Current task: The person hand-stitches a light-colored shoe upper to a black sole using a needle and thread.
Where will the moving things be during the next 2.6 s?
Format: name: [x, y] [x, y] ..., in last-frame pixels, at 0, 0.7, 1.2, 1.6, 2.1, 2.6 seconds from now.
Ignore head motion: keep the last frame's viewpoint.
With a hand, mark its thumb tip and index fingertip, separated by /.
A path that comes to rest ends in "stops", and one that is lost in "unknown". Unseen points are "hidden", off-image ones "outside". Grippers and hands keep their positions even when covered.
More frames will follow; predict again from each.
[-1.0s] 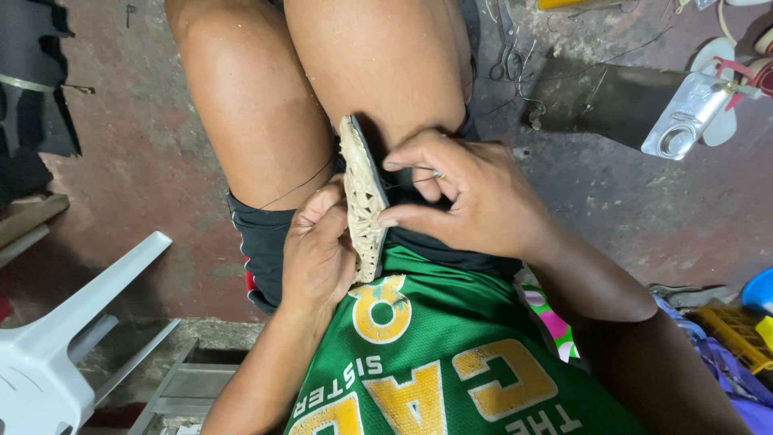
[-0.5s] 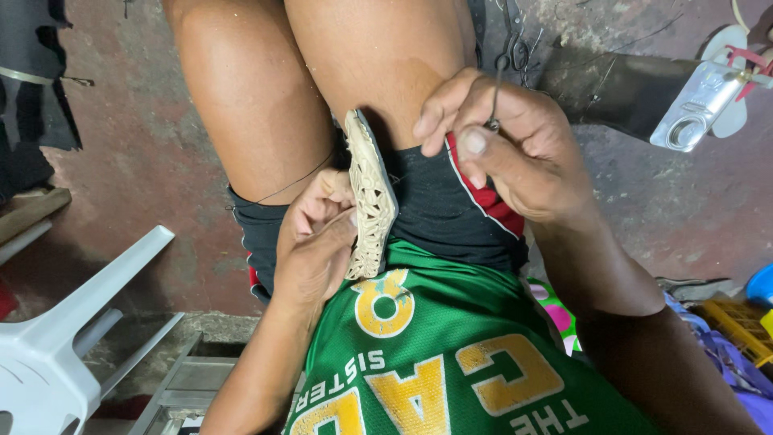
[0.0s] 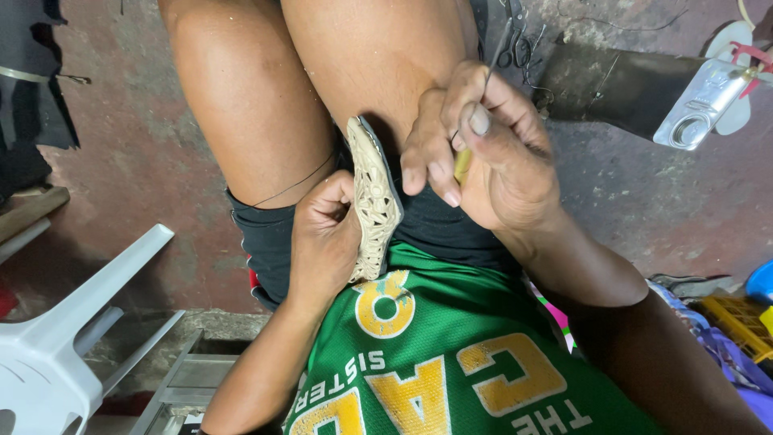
cream woven shoe with black sole: [373, 199] [376, 205] [367, 202] [354, 233] [349, 244] [359, 241]
stitching awl with yellow handle: [466, 147] [451, 140] [436, 147] [544, 117] [336, 228] [354, 219]
black sewing thread: [300, 182] [298, 190] [287, 187] [445, 132] [412, 173] [427, 158]
left hand: [373, 191]/[374, 213] [370, 210]/[373, 214] [385, 252]/[376, 195] [324, 276]/[355, 180] [320, 287]/[360, 189] [343, 281]/[367, 195]
right hand: [477, 117]/[467, 146] [449, 100]/[446, 124] [439, 96]/[420, 126] [527, 112]/[514, 90] [381, 230]/[324, 224] [404, 231]/[350, 210]

